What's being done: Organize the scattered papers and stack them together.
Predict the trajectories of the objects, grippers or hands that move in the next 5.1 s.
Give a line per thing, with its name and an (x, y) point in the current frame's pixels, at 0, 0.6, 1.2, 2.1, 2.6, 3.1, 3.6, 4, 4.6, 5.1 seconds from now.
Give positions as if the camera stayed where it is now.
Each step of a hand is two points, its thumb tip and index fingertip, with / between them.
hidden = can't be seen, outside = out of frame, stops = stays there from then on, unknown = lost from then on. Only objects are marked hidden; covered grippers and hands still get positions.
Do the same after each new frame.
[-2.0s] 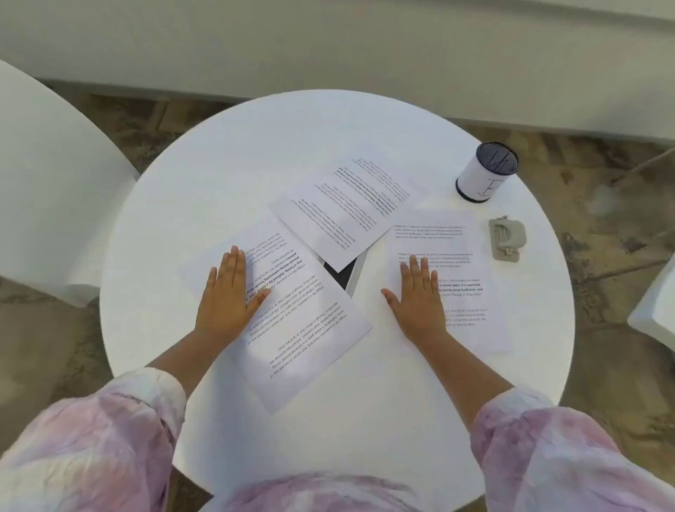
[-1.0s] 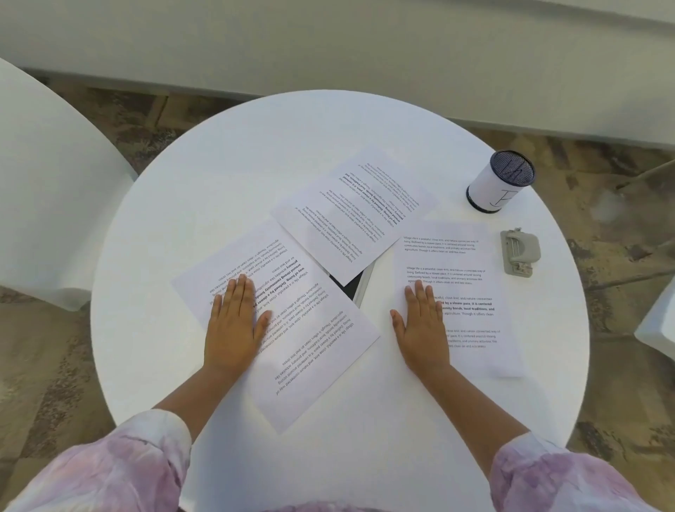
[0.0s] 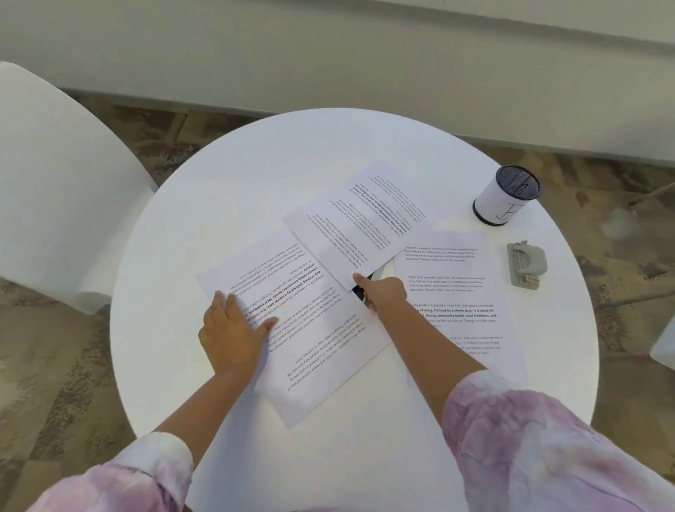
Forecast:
printed paper sheet: (294, 322) (301, 325) (320, 392) (337, 339) (343, 102) hidden hidden hidden hidden hidden
printed paper sheet: (364, 223) (353, 227) (307, 305) (325, 289) (352, 201) (378, 197) (376, 217) (374, 222) (340, 213) (333, 209)
left hand: (273, 320)/(230, 299) (274, 307)/(252, 285) (262, 308)/(235, 299) (283, 284)/(280, 296) (302, 219)/(307, 205) (321, 212)/(322, 199) (323, 214)/(332, 207) (331, 235)/(332, 226) (306, 231)/(307, 226) (300, 229)/(300, 220)
right hand: (353, 275)/(365, 294) (380, 284)/(380, 281) (385, 336)/(379, 333) (390, 317)/(386, 303) (410, 243)/(413, 227) (406, 228)/(419, 212) (407, 228)/(413, 218) (404, 241)/(412, 231) (470, 315)/(504, 318) (465, 316)/(500, 319)

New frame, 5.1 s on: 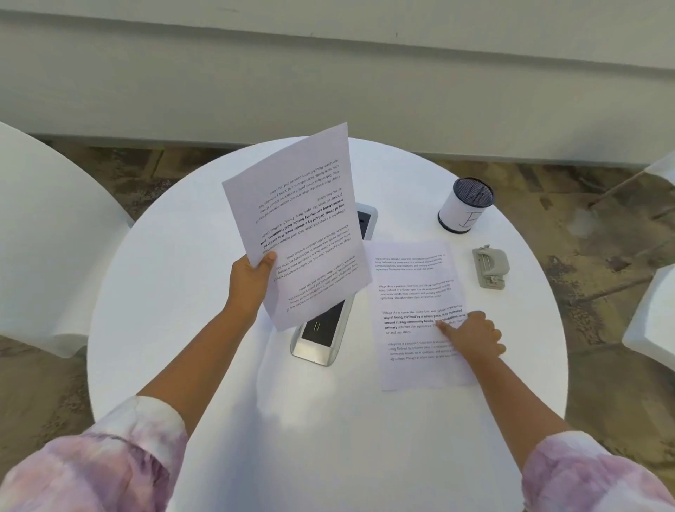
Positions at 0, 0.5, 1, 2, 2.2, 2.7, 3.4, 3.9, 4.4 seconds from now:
printed paper sheet: (304, 230) (293, 237) (286, 241) hidden hidden hidden hidden hidden hidden
printed paper sheet: (420, 312) (436, 234) (365, 247) (341, 239) (342, 236) (341, 236) (336, 240) (339, 243) (340, 231)
left hand: (272, 251)/(273, 243) (270, 251)/(270, 242) (301, 257)/(309, 248) (314, 242)/(310, 225) (313, 235)/(307, 220) (315, 231)/(308, 213) (306, 190)/(300, 165) (305, 219)/(303, 197) (303, 244)/(306, 236)
right hand: (439, 321)/(472, 321) (456, 264)/(464, 254) (399, 258)/(404, 246) (371, 243)/(383, 225) (374, 234)/(384, 218) (374, 232)/(386, 214) (392, 194)/(396, 179) (389, 214)/(398, 197) (376, 257)/(381, 243)

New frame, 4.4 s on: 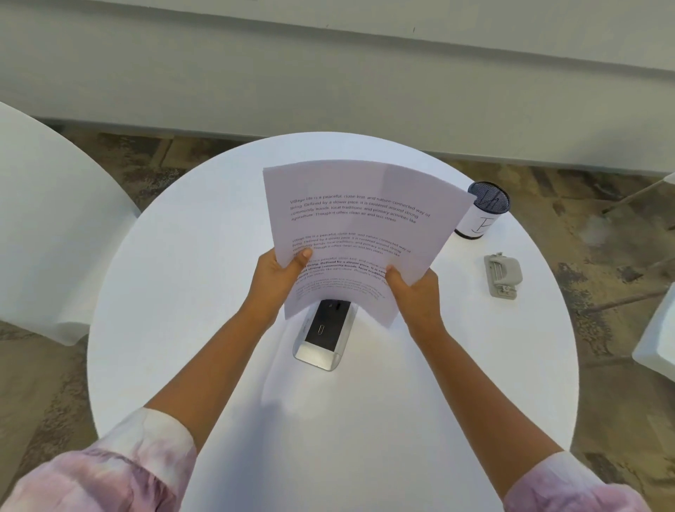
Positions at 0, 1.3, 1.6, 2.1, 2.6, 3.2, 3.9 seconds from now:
printed paper sheet: (353, 241) (309, 234) (333, 246) (346, 231) (344, 244) (344, 249) (335, 243)
left hand: (311, 247)/(314, 238) (292, 259)/(290, 245) (239, 248)/(238, 238) (271, 251)/(272, 240) (284, 256)/(282, 246) (279, 260)/(277, 250) (297, 282)/(294, 263)
right hand: (386, 263)/(392, 248) (369, 276)/(368, 256) (397, 275)/(393, 258) (416, 262)/(412, 247) (402, 275)/(405, 261) (398, 278)/(403, 263) (371, 281)/(377, 253)

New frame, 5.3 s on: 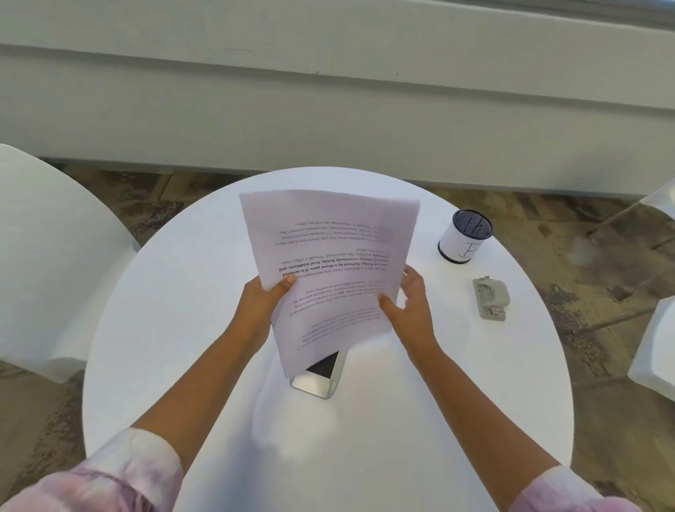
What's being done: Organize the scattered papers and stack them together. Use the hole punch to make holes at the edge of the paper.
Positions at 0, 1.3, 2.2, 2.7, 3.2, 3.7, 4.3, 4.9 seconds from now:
printed paper sheet: (331, 277) (344, 267) (334, 271) (320, 281) (352, 324) (376, 361) (398, 343) (404, 341)
left hand: (295, 275)/(298, 262) (288, 286)/(290, 265) (274, 284)/(283, 277) (281, 316)/(283, 297) (300, 348)/(308, 339) (336, 367)/(337, 375) (362, 367)/(366, 360) (369, 368)/(378, 363)
right hand: (374, 292)/(394, 265) (420, 285)/(415, 272) (411, 290)/(420, 270) (380, 312)/(386, 304) (408, 338)/(403, 322) (435, 364)/(422, 356) (461, 323)/(459, 319) (487, 295)/(488, 302)

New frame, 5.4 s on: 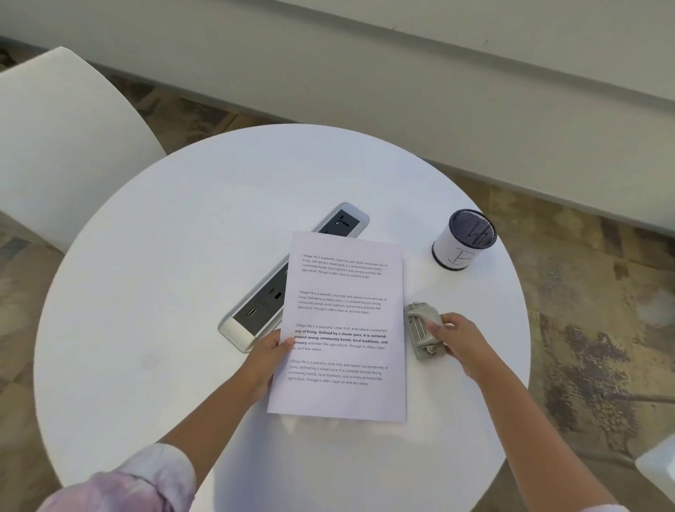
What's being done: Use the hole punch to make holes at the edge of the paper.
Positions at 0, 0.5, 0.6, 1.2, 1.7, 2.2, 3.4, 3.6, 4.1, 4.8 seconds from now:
printed paper sheet: (342, 324) (355, 328) stops
left hand: (295, 340)/(305, 337) (307, 342)/(314, 341) stops
right hand: (425, 324)/(430, 327) (417, 319)/(421, 321) (419, 319)/(423, 322) (414, 323)/(423, 330) (441, 291)/(436, 303) (424, 290)/(419, 284) (413, 285)/(420, 283) (410, 285)/(421, 281) (413, 286)/(422, 277) (412, 281)/(432, 268)

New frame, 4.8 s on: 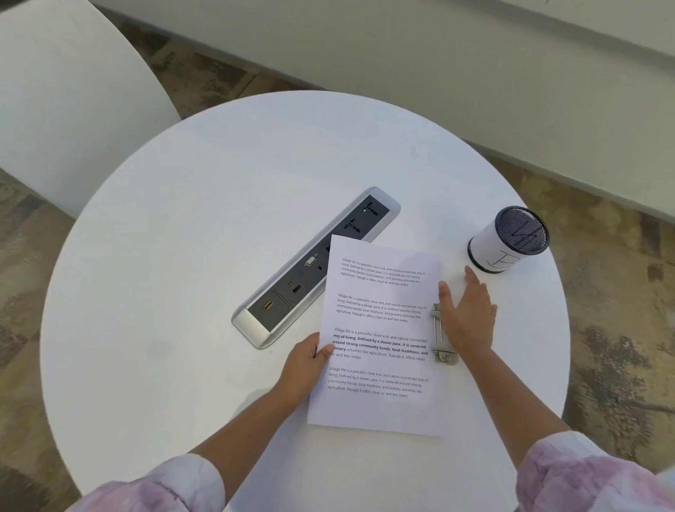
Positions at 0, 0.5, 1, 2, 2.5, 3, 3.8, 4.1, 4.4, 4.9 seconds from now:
printed paper sheet: (381, 334) (381, 333) (382, 331) (358, 321) (358, 323) (358, 322) (331, 317) (329, 310) (328, 305) (319, 303)
gray hole punch: (444, 334) (447, 333) (446, 334) (510, 332) (510, 327) (510, 329) (487, 327) (506, 322) stops
left hand: (330, 343)/(336, 341) (330, 342)/(335, 342) (330, 341)/(338, 335) (310, 332)/(320, 328) (310, 332)/(320, 329) (310, 333)/(319, 329) (278, 329)/(288, 325) (275, 321)/(285, 315) (274, 316)/(287, 311) (266, 314)/(278, 309)
right hand: (445, 284)/(468, 270) (461, 295)/(460, 296) (446, 318)/(455, 327) (516, 318)/(519, 338) (517, 312)/(522, 332) (518, 311)/(534, 318) (469, 347)/(460, 342) (513, 357)/(489, 350) (502, 345)/(486, 326) (498, 348)/(510, 321)

